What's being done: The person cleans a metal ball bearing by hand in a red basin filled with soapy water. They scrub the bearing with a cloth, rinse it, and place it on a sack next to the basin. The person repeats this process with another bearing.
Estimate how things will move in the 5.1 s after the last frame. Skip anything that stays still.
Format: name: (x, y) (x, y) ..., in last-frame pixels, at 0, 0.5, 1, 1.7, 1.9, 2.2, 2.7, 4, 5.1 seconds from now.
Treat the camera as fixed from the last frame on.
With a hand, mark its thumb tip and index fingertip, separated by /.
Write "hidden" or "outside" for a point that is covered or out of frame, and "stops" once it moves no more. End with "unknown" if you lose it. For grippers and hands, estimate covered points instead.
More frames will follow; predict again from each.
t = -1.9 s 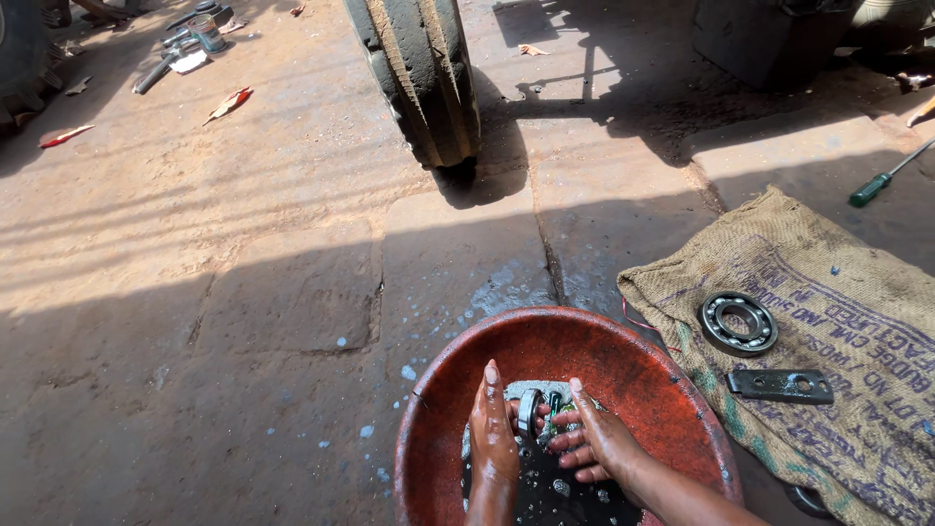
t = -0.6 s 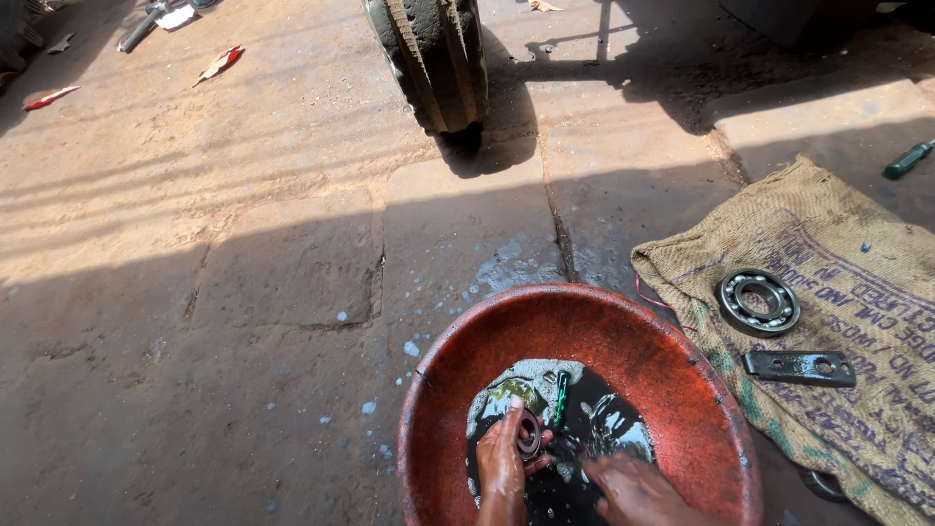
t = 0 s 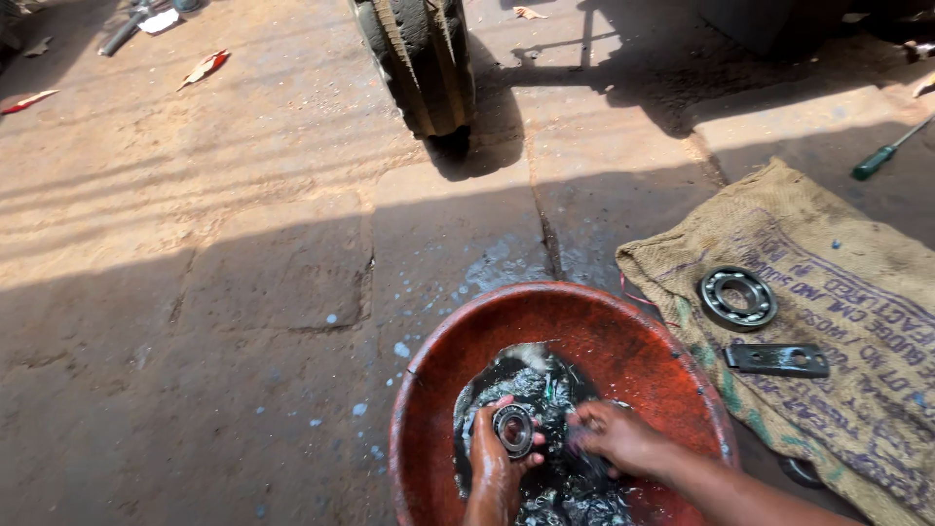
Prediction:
small steel roller bearing: (513, 430) (530, 393) hidden hidden hidden hidden hidden hidden hidden
dark wet cleaning rag: (584, 443) (540, 368) (499, 392) (578, 336) (597, 426) (546, 384) (489, 367) (535, 352) hidden
left hand: (491, 403)/(514, 398) (491, 354)/(539, 367) (455, 358)/(492, 364) (554, 276)/(569, 297) (529, 341)/(573, 341) (525, 337)/(571, 336) (446, 322)/(493, 316) (510, 316)/(558, 337) (493, 287)/(525, 321)
right hand: (569, 436)/(568, 423) (525, 364)/(529, 351) (501, 395)/(494, 381) (571, 307)/(558, 289) (567, 378)/(585, 368) (533, 420)/(528, 360) (490, 451)/(474, 387) (533, 353)/(531, 348) (532, 324)/(540, 316)

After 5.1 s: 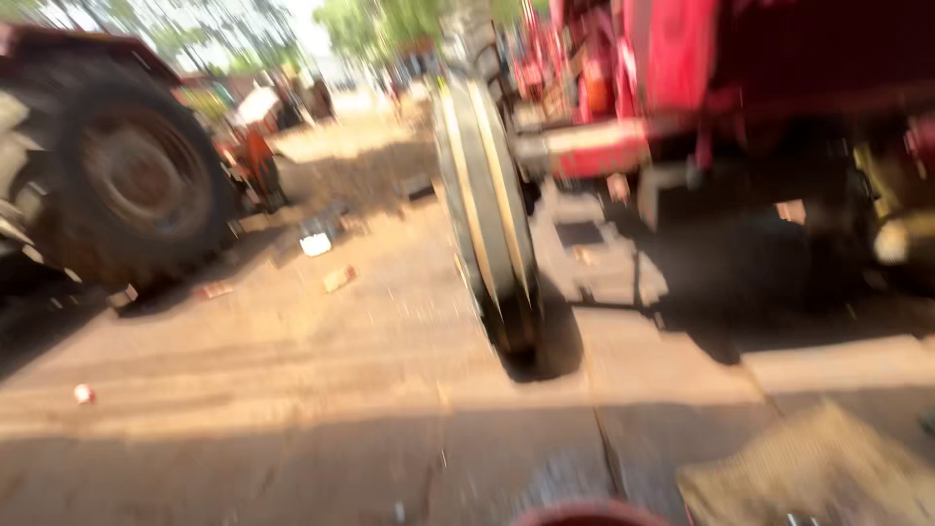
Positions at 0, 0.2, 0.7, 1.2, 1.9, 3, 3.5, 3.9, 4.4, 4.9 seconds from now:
dark wet cleaning rag: hidden hidden hidden (564, 460) (515, 413) (571, 400) (535, 440) (551, 441) (558, 432) (548, 447)
left hand: (516, 349)/(542, 380) (518, 371)/(548, 401) (537, 445)/(568, 476) (526, 435)/(558, 447) (484, 390)/(512, 401) (518, 407)/(543, 429) (515, 425)/(541, 432) (518, 428)/(540, 444) (519, 428)/(546, 433) (511, 423)/(539, 429)
right hand: (546, 380)/(553, 375) (555, 404)/(561, 394) (578, 498)/(586, 478) (574, 505)/(576, 450) (518, 436)/(514, 412) (566, 410)/(576, 403) (542, 446)/(549, 434) (554, 461)/(551, 445) (550, 438)/(550, 433) (540, 445)/(542, 438)

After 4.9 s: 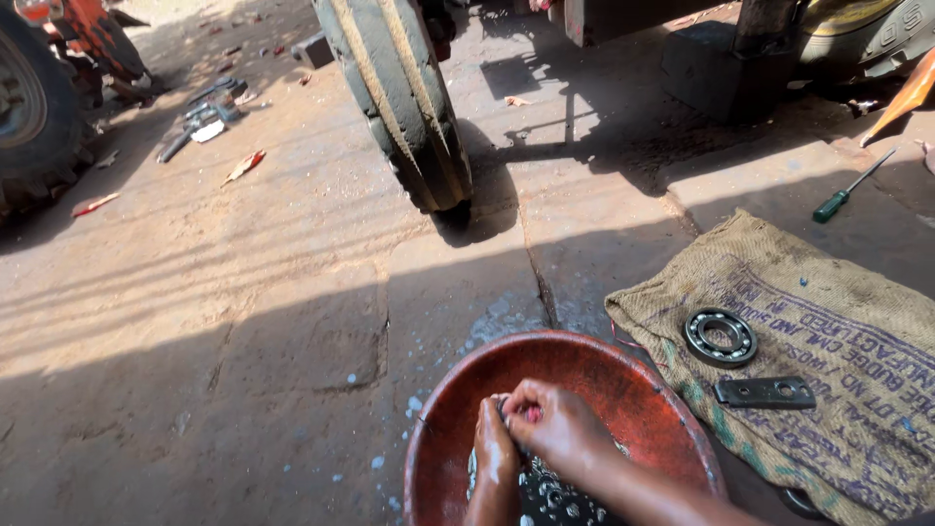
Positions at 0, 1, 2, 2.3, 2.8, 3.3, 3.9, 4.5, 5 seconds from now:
dark wet cleaning rag: (520, 411) (567, 386) (527, 418) (540, 395) (515, 392) (492, 390) (513, 396) (534, 400) (531, 399)
left hand: (485, 393)/(515, 395) (493, 391)/(522, 401) (481, 375)/(509, 396) (509, 379)/(543, 393) (517, 393)/(548, 405) (500, 390)/(536, 393) (521, 386)/(555, 393) (539, 394)/(570, 400) (504, 394)/(543, 383)
right hand: (511, 409)/(513, 402) (547, 388)/(547, 384) (519, 398)/(516, 399) (518, 375)/(532, 377) (515, 380)/(518, 383) (509, 403)/(494, 384) (506, 381)/(496, 382) (511, 367)/(502, 373) (512, 379)/(518, 380)

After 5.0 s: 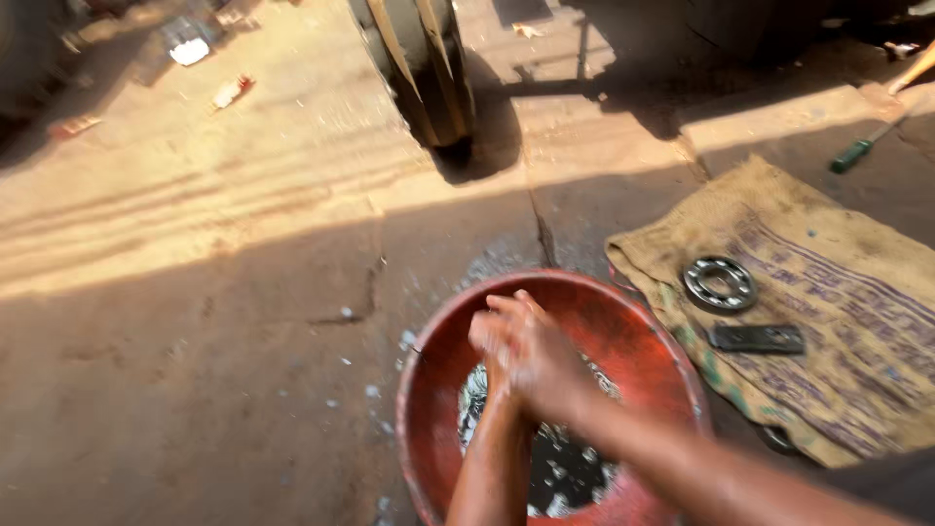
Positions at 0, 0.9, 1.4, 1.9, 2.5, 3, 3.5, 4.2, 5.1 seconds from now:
small steel roller bearing: hidden (538, 367) (528, 367) (517, 360) (497, 364) hidden hidden (522, 360) (500, 367)
dark wet cleaning rag: (518, 327) (514, 327) (569, 359) (560, 398) (506, 347) (511, 341) (506, 350) (522, 317) (539, 381)
left hand: (492, 322)/(531, 313) (525, 336)/(550, 351) (509, 321)/(530, 342) (503, 345)/(508, 332) (464, 334)/(491, 337) (474, 324)/(501, 322) (464, 319)/(489, 321) (482, 310)/(499, 313) (487, 351)/(486, 335)
right hand: (500, 306)/(506, 309) (510, 285)/(501, 323) (558, 351)/(574, 359) (578, 418)/(566, 388) (498, 333)/(502, 339) (515, 320)/(516, 333) (493, 346)/(496, 319) (510, 319)/(516, 336) (540, 365)/(539, 369)

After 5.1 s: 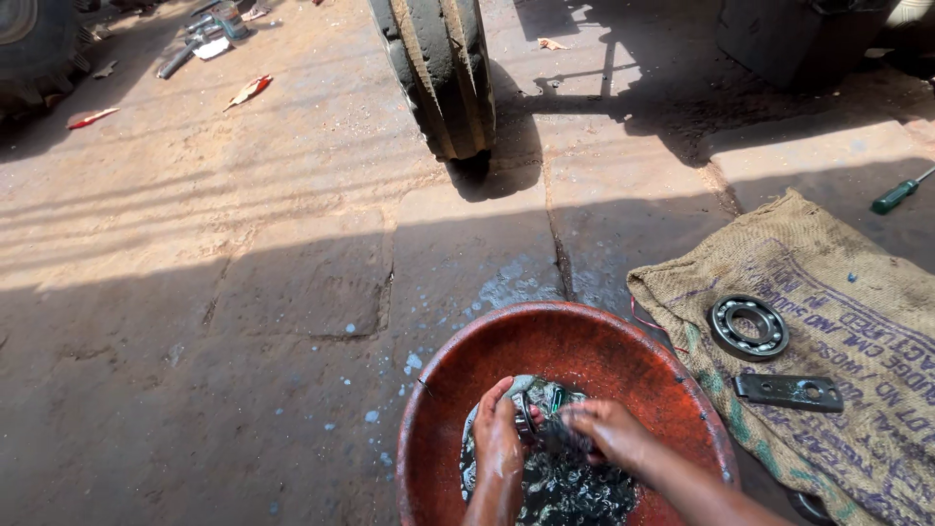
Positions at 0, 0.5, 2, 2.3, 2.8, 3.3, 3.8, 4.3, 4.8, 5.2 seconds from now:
small steel roller bearing: (524, 418) (567, 401) hidden hidden (534, 412) (514, 412) hidden hidden hidden (524, 437)
dark wet cleaning rag: (564, 432) (560, 387) hidden (582, 408) (594, 487) (577, 467) (555, 382) (541, 396) (540, 392) (598, 422)
left hand: (510, 400)/(509, 379) (565, 406)/(531, 350) (590, 406)/(562, 339) (572, 382)/(555, 354) (533, 399)/(523, 375) (485, 372)/(504, 382) (523, 351)/(548, 363) (521, 357)/(528, 357) (511, 349)/(527, 359) (504, 400)/(517, 406)
right hand: (566, 415)/(563, 418) (549, 372)/(538, 380) (555, 387)/(552, 398) (565, 358)/(556, 381) (601, 497)/(593, 475) (567, 464)/(560, 444) (530, 388)/(531, 373) (534, 381)/(529, 371) (532, 358)/(527, 365) (593, 421)/(594, 401)

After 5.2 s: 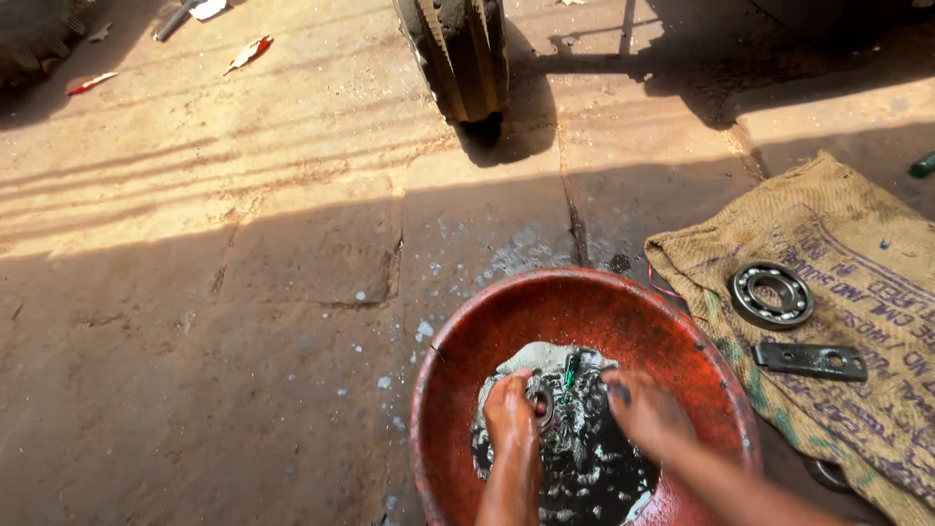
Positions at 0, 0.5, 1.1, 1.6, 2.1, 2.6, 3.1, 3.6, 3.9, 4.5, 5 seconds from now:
small steel roller bearing: (539, 406) (521, 398) (508, 397) (514, 379) (535, 391) (507, 403) (533, 395) (537, 396) (540, 396) (532, 406) (521, 395)
dark wet cleaning rag: (614, 393) (563, 400) (515, 376) (528, 356) (615, 403) (556, 391) (546, 362) (538, 419) (553, 378) (627, 413) (602, 457)
left hand: (520, 369)/(532, 375) (501, 366)/(517, 374) (473, 336)/(517, 334) (483, 330)/(527, 340) (478, 336)/(548, 338) (478, 356)/(501, 364) (503, 351)/(528, 366) (504, 346)/(536, 368) (526, 349)/(541, 358) (513, 371)/(535, 377) (502, 363)/(531, 385)
right hand: (608, 391)/(610, 372) (567, 390)/(558, 387) (513, 384)/(514, 369) (526, 364)/(524, 348) (621, 414)/(617, 382) (561, 383)/(551, 375) (552, 368)/(556, 351) (537, 435)/(523, 345) (545, 373)/(539, 353) (619, 423)/(615, 376) (610, 471)/(599, 439)

